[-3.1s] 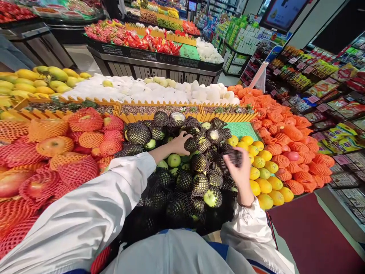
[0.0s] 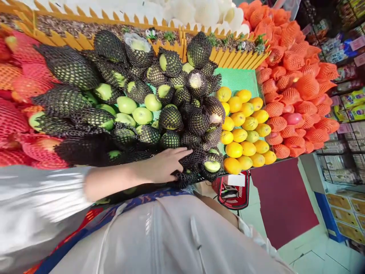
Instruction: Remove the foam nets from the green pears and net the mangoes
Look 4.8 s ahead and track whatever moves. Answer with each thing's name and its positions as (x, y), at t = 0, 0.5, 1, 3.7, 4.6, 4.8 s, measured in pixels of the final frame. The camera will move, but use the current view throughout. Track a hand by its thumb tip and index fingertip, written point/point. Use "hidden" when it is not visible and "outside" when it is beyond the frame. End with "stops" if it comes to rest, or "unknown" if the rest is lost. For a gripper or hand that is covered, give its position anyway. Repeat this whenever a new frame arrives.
black foam net sleeve: (194, 158) hidden hidden outside (195, 54) (195, 58)
round green fruit: hidden hidden (182, 112) outside hidden hidden

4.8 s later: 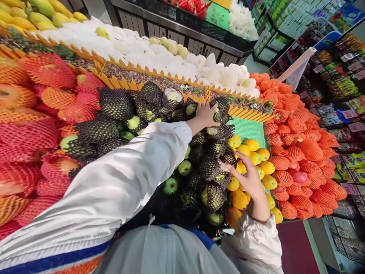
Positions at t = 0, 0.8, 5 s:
left hand: (220, 126)/(217, 104) (127, 225)/(134, 208) unknown
right hand: (228, 166)/(233, 152) (173, 218)/(169, 201) unknown

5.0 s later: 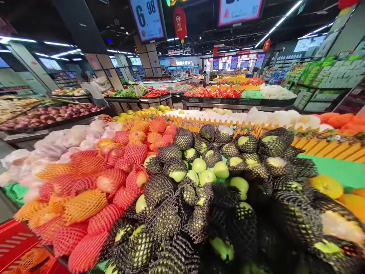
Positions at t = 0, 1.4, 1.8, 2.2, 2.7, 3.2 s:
black foam net sleeve: hidden hidden hidden hidden (235, 242) (244, 179)

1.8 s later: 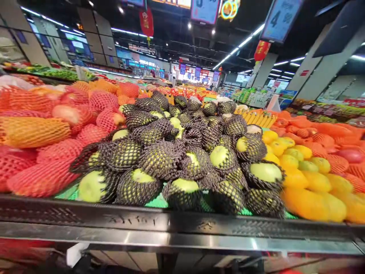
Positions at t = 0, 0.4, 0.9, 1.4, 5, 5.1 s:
black foam net sleeve: hidden hidden (207, 129) (210, 111) (194, 122) (193, 114)
round green fruit: hidden hidden hidden (209, 144) (198, 116) (196, 109)

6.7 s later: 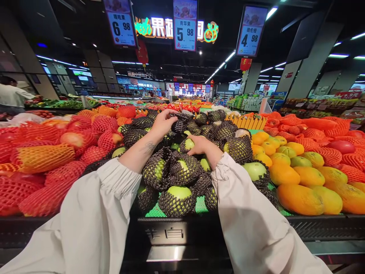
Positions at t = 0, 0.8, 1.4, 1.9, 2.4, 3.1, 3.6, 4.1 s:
black foam net sleeve: (182, 120) (181, 123) (180, 124) (184, 140) (185, 148) (183, 149) (182, 142) (190, 148)
round green fruit: hidden hidden hidden (198, 141) (198, 141) (195, 135) (201, 120) (201, 118)
left hand: (178, 119)/(178, 114) (180, 119)/(181, 115) (177, 119)/(180, 116) (195, 151)/(186, 148) (190, 165)/(183, 158) (191, 163)/(181, 158) (185, 131)/(184, 134) (190, 151)/(177, 153)
right hand: (189, 154)/(187, 137) (193, 153)/(184, 157) (193, 152)/(185, 158) (194, 158)/(187, 154) (192, 162)/(190, 158) (187, 139)/(201, 128) (209, 113)/(202, 117) (208, 109)/(200, 116)

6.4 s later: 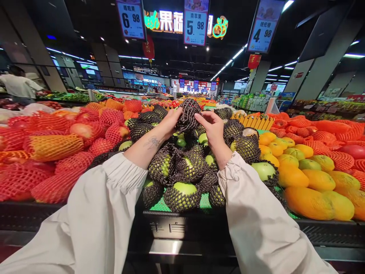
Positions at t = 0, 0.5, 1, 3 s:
black foam net sleeve: (189, 115) (186, 115) (191, 120) (190, 123)
round green fruit: (189, 118) (186, 116) (194, 120) (193, 124)
right hand: (194, 114)/(200, 115) (196, 111)/(198, 119) (208, 103)/(192, 109) unknown

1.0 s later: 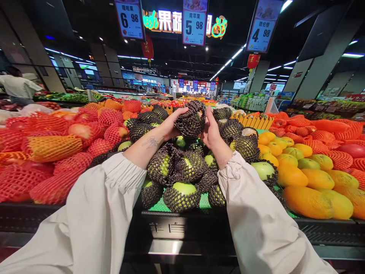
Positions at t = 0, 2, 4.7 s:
black foam net sleeve: (190, 119) (189, 123) (201, 116)
round green fruit: (193, 119) (192, 124) (204, 118)
left hand: (190, 107)/(194, 117) (178, 106)/(186, 105) (195, 120)/(192, 111)

